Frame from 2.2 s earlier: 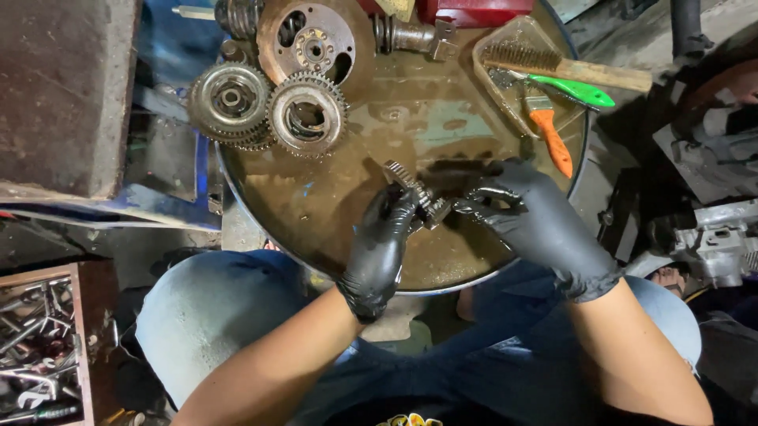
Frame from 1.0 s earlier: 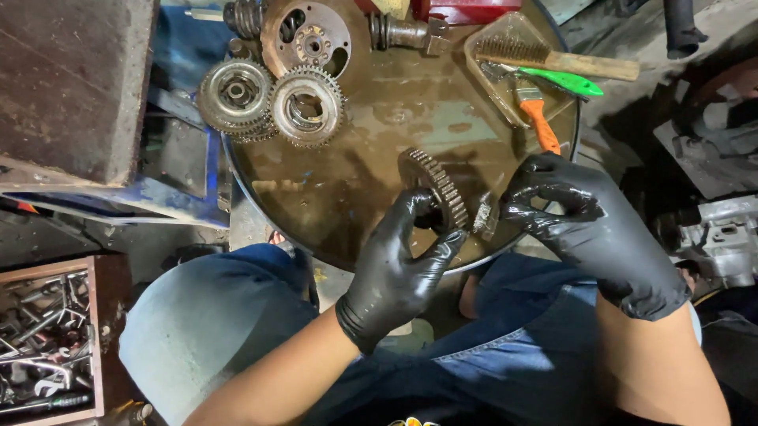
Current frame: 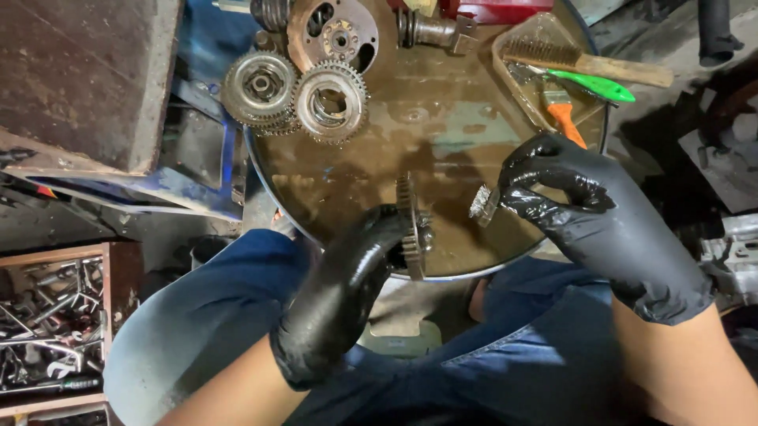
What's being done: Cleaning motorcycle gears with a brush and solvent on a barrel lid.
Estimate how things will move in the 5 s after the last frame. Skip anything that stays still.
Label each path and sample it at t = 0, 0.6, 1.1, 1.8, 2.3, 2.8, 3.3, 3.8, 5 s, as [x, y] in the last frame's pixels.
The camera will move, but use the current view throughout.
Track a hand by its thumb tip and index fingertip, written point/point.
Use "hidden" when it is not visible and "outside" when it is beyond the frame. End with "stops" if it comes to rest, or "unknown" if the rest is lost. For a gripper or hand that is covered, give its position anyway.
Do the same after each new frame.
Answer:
steel ring gear: [411, 227] [366, 149] [397, 124] [388, 81] [408, 125] [407, 111] [423, 138] [421, 141] [413, 130]
small black-handled wire brush: [490, 204] [480, 184] [450, 156] [454, 132] [467, 128] [467, 126] [460, 151] [465, 158] [455, 144]
left hand: [405, 224]/[423, 225] [343, 175]/[353, 127] [355, 147]/[362, 104] [370, 115]/[381, 76] [327, 141]/[334, 116] [377, 135]/[383, 109] [387, 145]/[393, 123] [392, 138]/[407, 130] [387, 134]/[399, 116]
right hand: [504, 197]/[502, 198] [497, 185]/[493, 171] [474, 159]/[468, 147] [480, 142]/[471, 123] [557, 81]/[486, 108] [476, 133]/[474, 127] [486, 159]/[487, 153] [489, 170]/[465, 137] [475, 162]/[489, 153]

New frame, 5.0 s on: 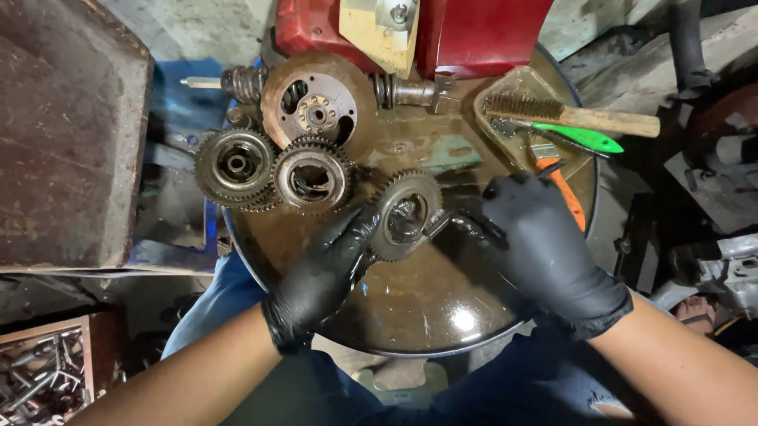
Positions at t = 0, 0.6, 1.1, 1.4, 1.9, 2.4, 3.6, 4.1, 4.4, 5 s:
steel ring gear: [405, 215] [418, 227] [413, 213] [418, 208] [416, 223] [428, 231] [410, 231] [418, 246] stops
small black-handled wire brush: [449, 219] [475, 187] [457, 182] [494, 174] [489, 192] [508, 194] [453, 193] [438, 231] [436, 252] [442, 212]
left hand: [378, 224]/[388, 199] [379, 226]/[392, 202] [371, 239]/[380, 205] [340, 228]/[352, 202] [334, 232]/[350, 215] [387, 208]/[415, 192] [388, 183]/[424, 191] [393, 206]/[443, 203] [397, 252]/[426, 211] [397, 227]/[423, 207]
right hand: [472, 237]/[486, 228] [491, 198]/[478, 197] [469, 235]/[443, 219] [457, 226]/[441, 222] [457, 215]/[448, 215] [466, 211]/[475, 225] [482, 214]/[469, 195] [472, 248]/[460, 227] [443, 264]/[445, 252] [480, 229]/[456, 202]

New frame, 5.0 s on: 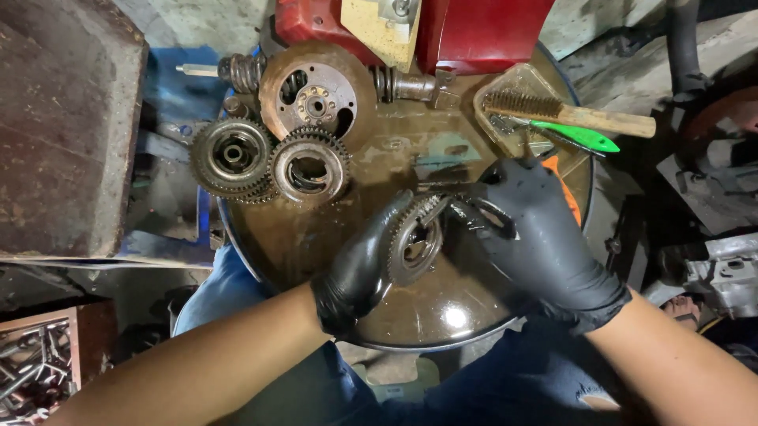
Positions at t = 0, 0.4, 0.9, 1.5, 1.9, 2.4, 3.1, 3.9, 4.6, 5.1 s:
steel ring gear: [416, 240] [409, 242] [408, 236] [408, 245] [411, 247] [406, 244] [408, 250] [400, 250] [405, 244] [414, 228]
small black-handled wire brush: [443, 205] [435, 211] [422, 236] [427, 217] [430, 233] [420, 221] [429, 230] [416, 236] [438, 206] [445, 198]
left hand: [398, 219]/[424, 200] [392, 205]/[431, 202] [393, 212]/[423, 196] [394, 199]/[433, 192] [378, 221]/[420, 215] [393, 217]/[411, 193] [392, 223]/[422, 214] [382, 233]/[397, 223] [388, 203]/[424, 197] [399, 213]/[423, 186]
right hand: [481, 223]/[458, 195] [459, 220]/[450, 215] [436, 250]/[425, 228] [458, 226]/[438, 213] [449, 234]/[446, 227] [442, 223]/[440, 215] [451, 242]/[455, 232] [430, 246]/[427, 235] [455, 213]/[462, 206] [461, 204]/[466, 197]

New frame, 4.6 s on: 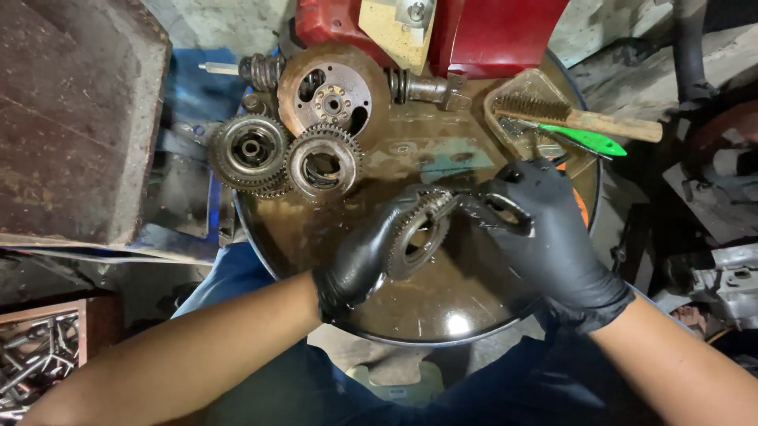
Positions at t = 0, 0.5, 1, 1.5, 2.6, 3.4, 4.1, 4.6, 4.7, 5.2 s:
steel ring gear: [418, 235] [426, 222] [430, 223] [433, 225] [425, 213] [425, 215] [422, 213] [426, 206] [426, 208] [431, 226]
small black-handled wire brush: [451, 200] [458, 192] [456, 201] [449, 219] [452, 188] [445, 200] [446, 201] [455, 194] [454, 191] [444, 225]
left hand: [403, 195]/[437, 190] [412, 206]/[436, 182] [407, 202]/[442, 185] [414, 206]/[440, 183] [436, 209]/[442, 170] [407, 168]/[448, 160] [410, 180]/[439, 166] [410, 185]/[429, 157] [401, 172]/[434, 155] [442, 229]/[442, 173]
right hand: [467, 206]/[475, 200] [473, 198]/[478, 191] [474, 216]/[476, 202] [467, 232]/[465, 213] [466, 194]/[465, 181] [475, 203]/[460, 187] [508, 222]/[491, 204] [488, 205]/[487, 198] [493, 199]/[487, 195] [498, 205]/[470, 211]

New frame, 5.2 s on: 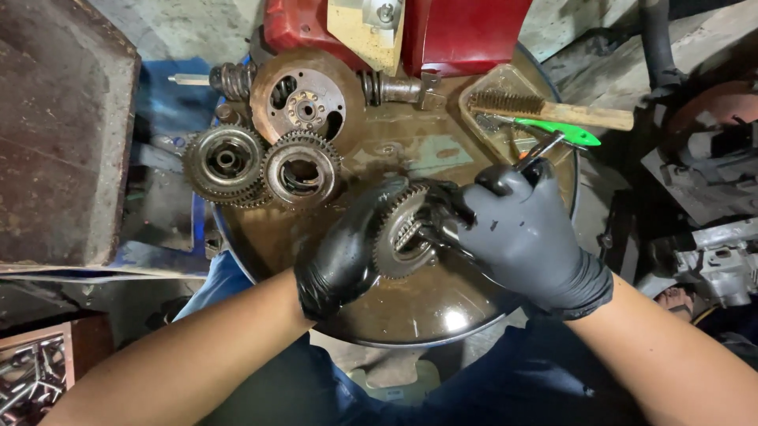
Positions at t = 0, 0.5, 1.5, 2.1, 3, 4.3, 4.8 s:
steel ring gear: [405, 231] [409, 222] [409, 219] [407, 221] [415, 225] [423, 214] [421, 215]
small black-handled wire brush: [419, 228] [421, 209] [425, 212] [431, 200] [439, 202] [445, 217] [442, 211]
left hand: [416, 234]/[413, 178] [418, 234]/[411, 173] [408, 221]/[409, 171] [388, 191]/[416, 171] [397, 217]/[418, 183] [407, 197]/[425, 172] [423, 213]/[430, 175]
right hand: [471, 206]/[444, 213] [453, 217]/[452, 198] [453, 215]/[444, 198] [448, 210]/[452, 192] [459, 204]/[463, 206] [485, 230]/[492, 229] [486, 221]/[490, 216]

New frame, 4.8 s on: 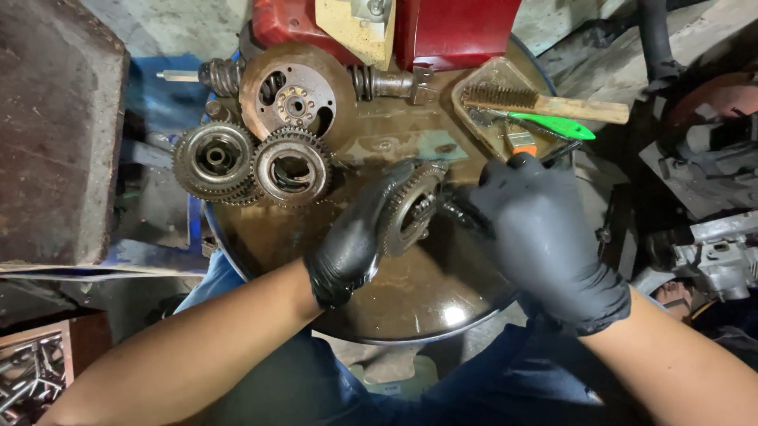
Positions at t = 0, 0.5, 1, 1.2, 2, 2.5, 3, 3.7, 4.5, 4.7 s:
steel ring gear: [412, 209] [410, 213] [408, 207] [405, 206] [413, 235] [402, 244] [410, 219] [408, 215] [411, 223] [413, 222]
small black-handled wire brush: [435, 205] [423, 237] [415, 234] [420, 229] [431, 237] [420, 240] [429, 206] [422, 232] [418, 217] [431, 206]
left hand: [414, 207]/[421, 169] [397, 200]/[415, 177] [422, 213]/[404, 166] [427, 218]/[399, 155] [425, 243]/[428, 191] [408, 256]/[421, 206] [401, 197]/[422, 172] [404, 201]/[414, 172] [427, 218]/[424, 174] [439, 238]/[433, 180]
right hand: [478, 215]/[482, 210] [443, 245]/[431, 228] [422, 234]/[420, 232] [432, 222]/[442, 228] [469, 216]/[444, 221] [464, 219]/[431, 223] [465, 228]/[456, 202] [435, 234]/[445, 244] [446, 235]/[461, 221] [465, 231]/[465, 211]

